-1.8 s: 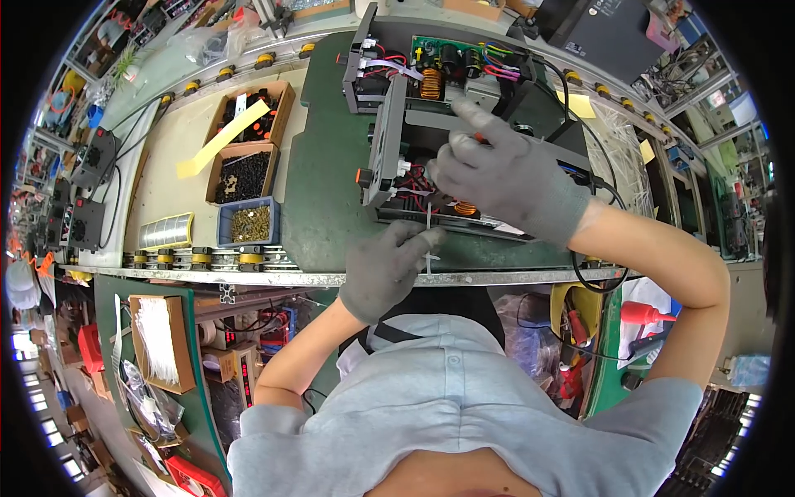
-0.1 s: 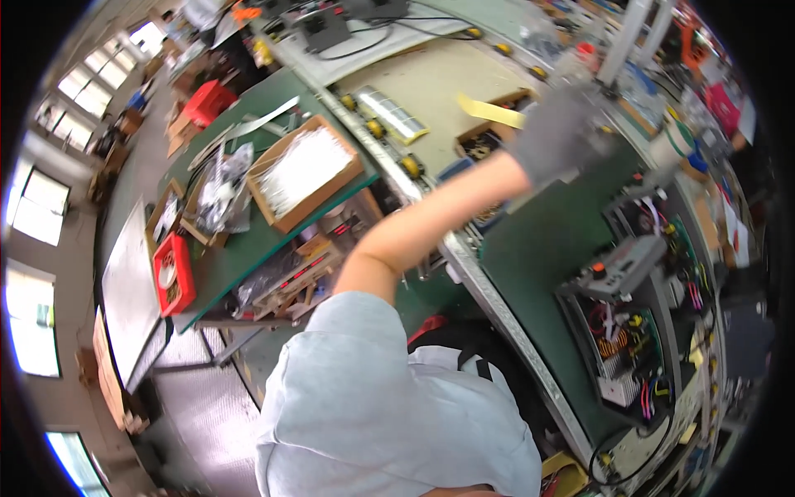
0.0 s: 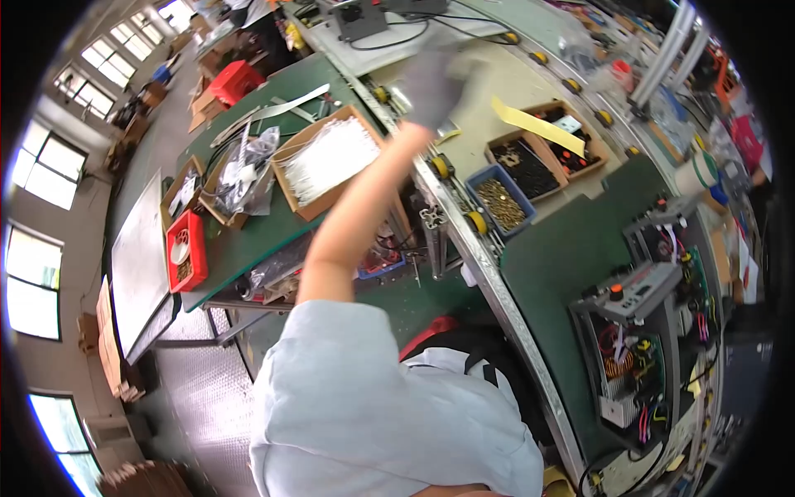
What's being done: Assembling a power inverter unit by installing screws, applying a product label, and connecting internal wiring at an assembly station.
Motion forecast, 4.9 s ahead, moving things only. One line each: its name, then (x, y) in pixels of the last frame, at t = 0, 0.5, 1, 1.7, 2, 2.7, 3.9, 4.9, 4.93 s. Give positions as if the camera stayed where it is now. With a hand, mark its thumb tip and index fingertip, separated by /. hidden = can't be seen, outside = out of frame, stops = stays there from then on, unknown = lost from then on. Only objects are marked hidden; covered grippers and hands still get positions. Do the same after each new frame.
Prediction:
barcode label strip: hidden (247, 153) (302, 88) (634, 475) (628, 471) (618, 475) hidden (627, 442) (627, 444)
long white label strip: hidden hidden hidden (591, 490) (596, 480) (597, 468) (659, 469) (625, 459) (625, 459)
curled white backing paper scrap: hidden hidden hidden (615, 453) (599, 436) (562, 464) (672, 457) stops
green conveyor pallet: (578, 286) (568, 278) (571, 274) (635, 324) stops
open power inverter with cord: (631, 352) (627, 342) (610, 337) (632, 337) stops
open power inverter with cord: (683, 280) (682, 256) (675, 263) stops
left hand: (466, 77)/(453, 51) (252, 173)/(235, 155) (287, 81)/(292, 54) (637, 473)/(640, 471) (628, 469)/(630, 466) (624, 478)/(619, 479) unknown
right hand: (659, 493)/(669, 491) (673, 422)/(680, 415) (657, 410)/(669, 402) outside outside (627, 482)/(628, 480) outside outside outside

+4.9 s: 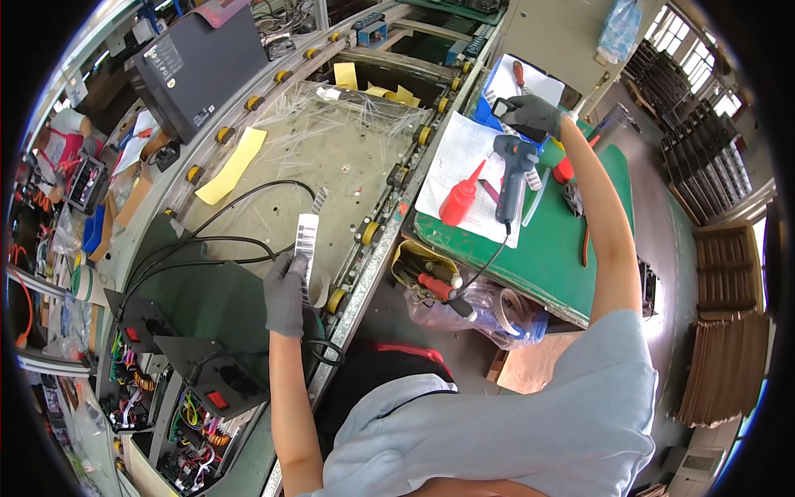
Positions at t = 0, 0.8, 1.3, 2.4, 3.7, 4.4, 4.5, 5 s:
barcode label strip: (306, 242) (294, 250) (298, 248) (315, 262) (304, 266) (312, 262) stops
black handheld barcode scanner: (509, 112) (540, 65) (469, 172) (361, 324) (358, 313) (349, 317) stops
left hand: (299, 260)/(304, 255) (291, 265)/(297, 259) (292, 261)/(293, 251) (307, 268)/(308, 265) stops
right hand: (505, 119)/(505, 113) (530, 53)/(541, 64) (484, 167)/(462, 157) (343, 291)/(328, 315) (350, 286)/(331, 305) (333, 285)/(318, 307) stops

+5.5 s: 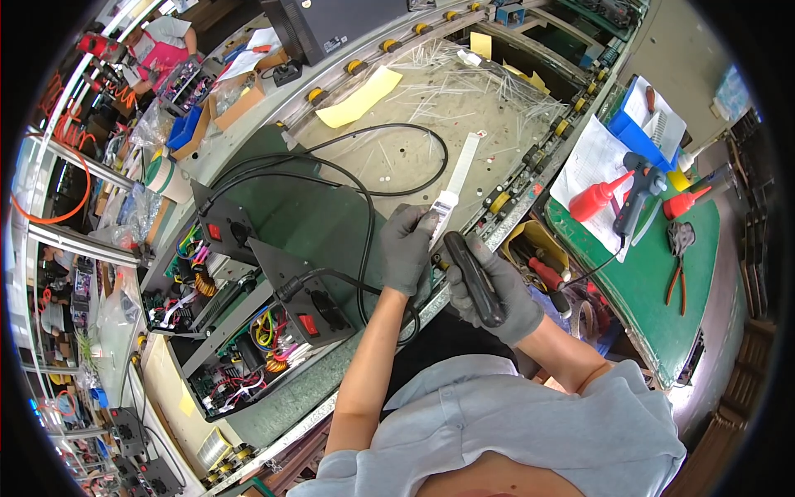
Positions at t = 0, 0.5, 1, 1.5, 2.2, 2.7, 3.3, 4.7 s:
black handheld barcode scanner: (473, 278) (484, 248) (467, 253) stops
right hand: (481, 237)/(451, 257) (481, 230)/(466, 223) (453, 249)/(446, 230) (459, 240)/(446, 221) stops

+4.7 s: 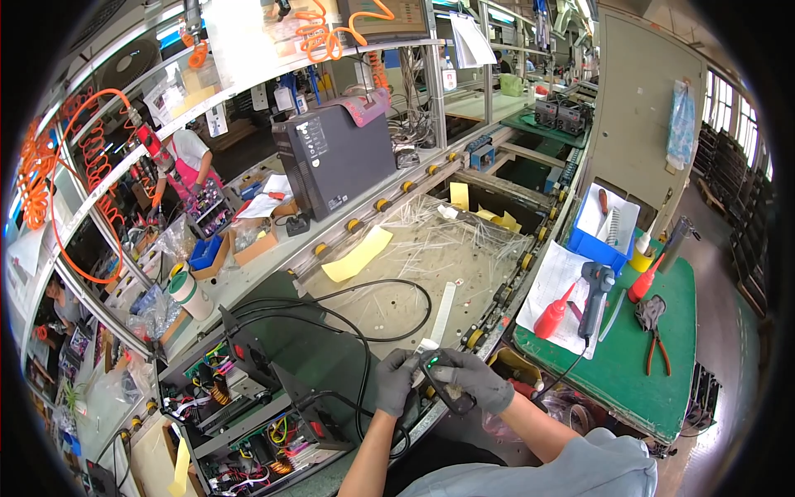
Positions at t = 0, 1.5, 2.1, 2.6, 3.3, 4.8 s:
black handheld barcode scanner: (446, 381) (446, 381) (451, 367) (462, 360) (452, 394) (451, 393)
right hand: (437, 373)/(428, 360) (438, 374)/(427, 360) (443, 356)/(430, 348) (460, 340)/(453, 335) (448, 365)/(433, 378) (450, 367)/(431, 379)

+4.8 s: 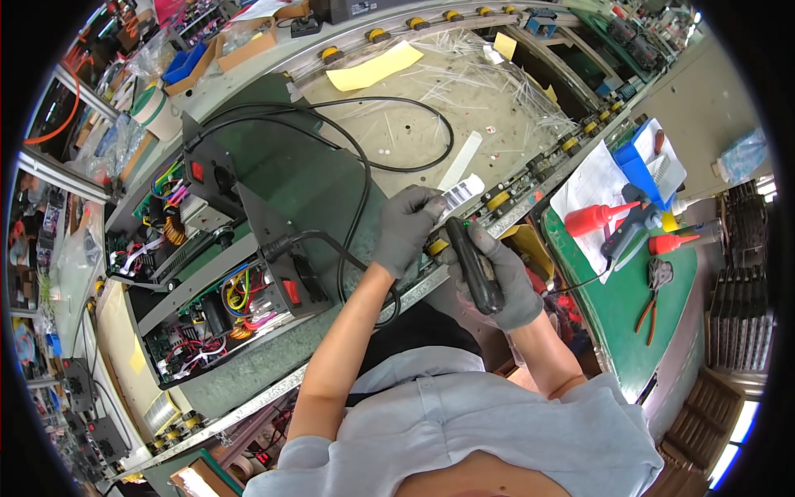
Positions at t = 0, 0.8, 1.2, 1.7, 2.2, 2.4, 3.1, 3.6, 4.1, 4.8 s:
black handheld barcode scanner: (473, 265) (479, 242) (502, 237) (481, 266) (480, 264) (483, 260) (498, 260) (485, 265) (484, 264) (491, 258)
right hand: (482, 230)/(451, 238) (481, 216)/(466, 203) (514, 213)/(496, 203) (490, 229)/(454, 235) (488, 224)/(453, 230) (491, 230)/(459, 232) (507, 224)/(475, 226) (491, 229)/(457, 238) (490, 224)/(455, 234) (494, 228)/(471, 221)

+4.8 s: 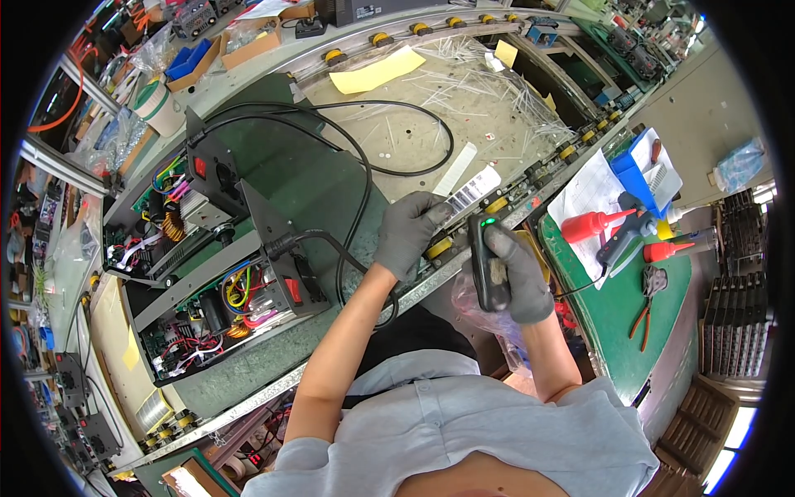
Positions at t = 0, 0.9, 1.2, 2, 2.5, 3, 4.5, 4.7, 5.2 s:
black handheld barcode scanner: (489, 262) (482, 275) (483, 272) (491, 240) (482, 274) (480, 276) (486, 269) (489, 247) (496, 263)
right hand: (493, 232)/(470, 226) (488, 240)/(455, 247) (489, 236)/(455, 244) (496, 216)/(482, 205) (488, 237)/(459, 247) (486, 241)/(454, 248) (493, 234)/(468, 237) (496, 221)/(477, 214) (510, 227)/(483, 232)

